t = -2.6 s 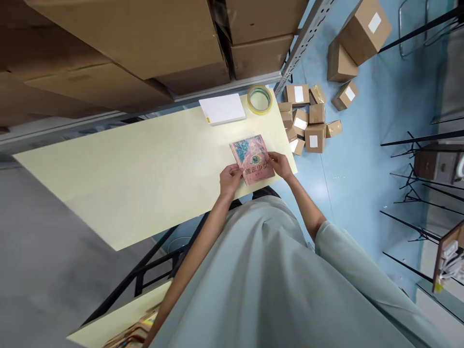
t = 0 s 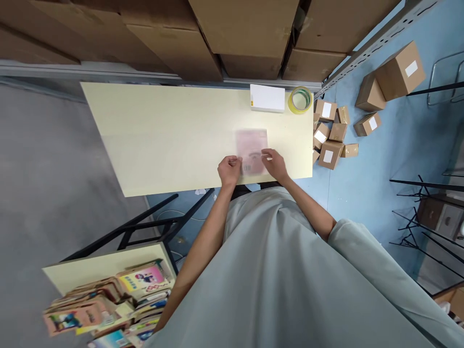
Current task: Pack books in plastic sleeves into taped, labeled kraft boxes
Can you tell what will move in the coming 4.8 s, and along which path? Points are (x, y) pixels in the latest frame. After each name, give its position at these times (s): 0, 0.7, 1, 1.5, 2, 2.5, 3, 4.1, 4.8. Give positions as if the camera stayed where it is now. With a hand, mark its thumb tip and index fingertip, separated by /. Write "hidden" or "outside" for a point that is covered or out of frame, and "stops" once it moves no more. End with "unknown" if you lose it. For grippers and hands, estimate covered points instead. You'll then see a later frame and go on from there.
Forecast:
pink illustrated book: (252, 153) (250, 152) (250, 153) (240, 153) (222, 151) (222, 157) (222, 157) (183, 159) (183, 158)
translucent white foam wrapping sheet: (249, 153) (248, 152) (248, 153) (237, 151) (221, 149) (220, 157) (219, 156) (181, 159) (181, 158)
left hand: (239, 158)/(237, 159) (234, 158)/(234, 159) (234, 159)/(232, 154) (236, 160)/(238, 151) (205, 157)/(212, 159) (203, 161)/(207, 158) (206, 168)/(207, 161) (171, 165)/(171, 162) (178, 171)/(166, 157)
right hand: (263, 158)/(260, 153) (260, 153)/(265, 153) (258, 153)/(264, 154) (239, 159)/(244, 156) (212, 163)/(216, 160) (236, 158)/(241, 156) (231, 158)/(235, 160) (206, 163)/(209, 160) (191, 164)/(196, 164)

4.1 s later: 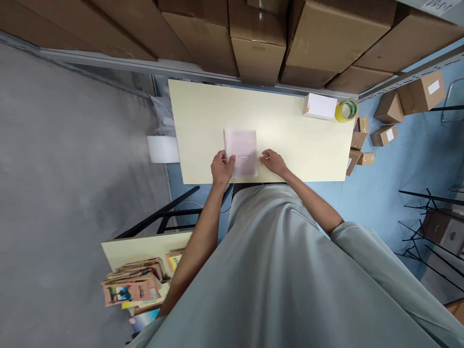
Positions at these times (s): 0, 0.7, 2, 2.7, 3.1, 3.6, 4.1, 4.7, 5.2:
pink illustrated book: (241, 153) (239, 152) (308, 157) (277, 156) (270, 155) (277, 157) (286, 156) stops
translucent white foam wrapping sheet: (240, 153) (238, 151) (306, 157) (277, 155) (269, 155) (276, 156) (285, 156) (283, 155) (282, 153)
left hand: (233, 157)/(230, 154) (233, 163)/(224, 150) (297, 167)/(295, 157) (269, 162)/(269, 160) (257, 160)/(257, 157) (261, 161)/(262, 157) (274, 165)/(275, 158) (251, 155)/(244, 139) (247, 156)/(242, 141)
right hand: (260, 158)/(261, 156) (246, 157)/(251, 158) (313, 161)/(319, 164) (279, 166)/(280, 162) (282, 157)/(284, 157) (283, 157)/(291, 161) (293, 156)/(301, 160) (273, 156)/(275, 141) (271, 156)/(274, 143)

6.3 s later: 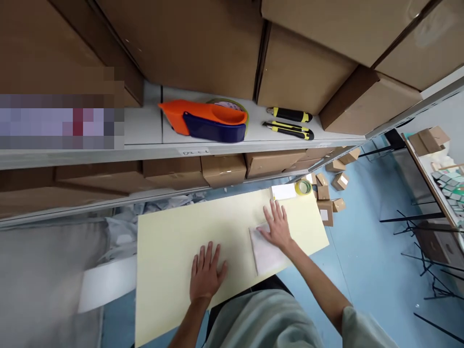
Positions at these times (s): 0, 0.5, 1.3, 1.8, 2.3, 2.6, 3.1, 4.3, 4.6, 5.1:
black and yellow utility knife: (291, 130) (282, 130) (283, 190) (256, 242) (255, 237) stops
left hand: (223, 263)/(219, 246) (222, 264)/(217, 247) (226, 263)/(221, 246) (229, 264)/(223, 247) (230, 263)/(224, 247) (233, 262)/(225, 245) (247, 256)/(243, 239) (247, 256)/(244, 238) (247, 253)/(244, 236) (245, 249)/(245, 232)
right hand: (258, 229)/(262, 209) (280, 140)/(287, 122) (282, 201)/(284, 185) (256, 250)/(260, 237) (257, 248)/(261, 233) (256, 247)/(261, 233) (256, 248)/(259, 234) (254, 250)/(257, 233) (255, 250)/(258, 233) (258, 250)/(258, 233)

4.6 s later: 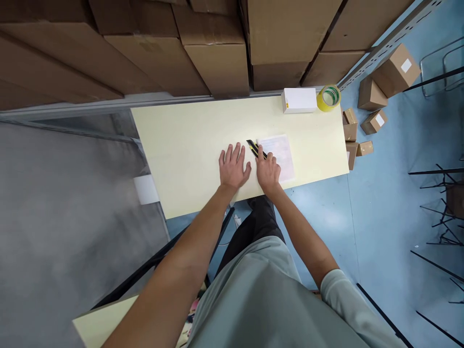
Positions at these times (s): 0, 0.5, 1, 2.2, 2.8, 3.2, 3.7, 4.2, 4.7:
black and yellow utility knife: (257, 151) (258, 152) (260, 154) (261, 162) (264, 171) (266, 179) (269, 190) (271, 198) (277, 204)
right hand: (257, 159)/(261, 142) (261, 160)/(261, 143) (262, 163)/(262, 147) (266, 169)/(264, 152) (269, 180)/(267, 165) (270, 187)/(268, 173) (272, 198)/(270, 183) (272, 207)/(272, 192) (279, 213)/(278, 198)

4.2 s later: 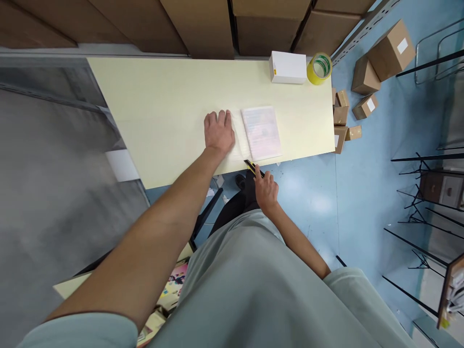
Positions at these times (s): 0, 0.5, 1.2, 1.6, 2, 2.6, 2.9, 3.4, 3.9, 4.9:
black and yellow utility knife: (255, 171) (260, 175) (285, 133) outside outside outside stops
left hand: (236, 128)/(230, 109) (231, 138)/(221, 115) (234, 159)/(232, 138) (227, 157)/(226, 143) (228, 156)/(225, 143) (228, 159)/(229, 143) (230, 161)/(231, 141) (231, 160)/(233, 141) (235, 150)/(228, 122) (235, 150)/(228, 123)
right hand: (256, 180)/(257, 165) (262, 185)/(263, 171) (284, 144)/(292, 133) outside outside (267, 131)/(279, 126) (265, 140)/(275, 137) (271, 143)/(276, 142) (266, 141)/(272, 137) (271, 134)/(285, 138)

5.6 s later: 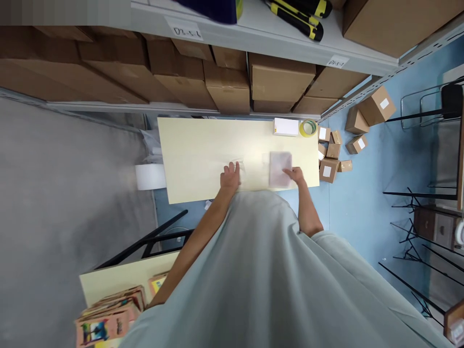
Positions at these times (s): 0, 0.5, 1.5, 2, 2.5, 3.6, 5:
pink illustrated book: (281, 169) (286, 159) (258, 169) (243, 166) (241, 153) (247, 166) (244, 171)
translucent white foam wrapping sheet: (278, 169) (283, 158) (253, 170) (242, 166) (240, 153) (245, 166) (239, 171)
left hand: (239, 181)/(238, 162) (246, 161)/(250, 161) (226, 168)/(235, 161) (231, 167)/(232, 165) (236, 167)/(235, 158) (217, 166)/(212, 151) unknown
right hand: (280, 168)/(290, 175) (288, 165)/(285, 165) (263, 166)/(261, 165) (258, 158)/(259, 156) (221, 168)/(231, 164) (260, 165)/(260, 168) (256, 170)/(255, 167)

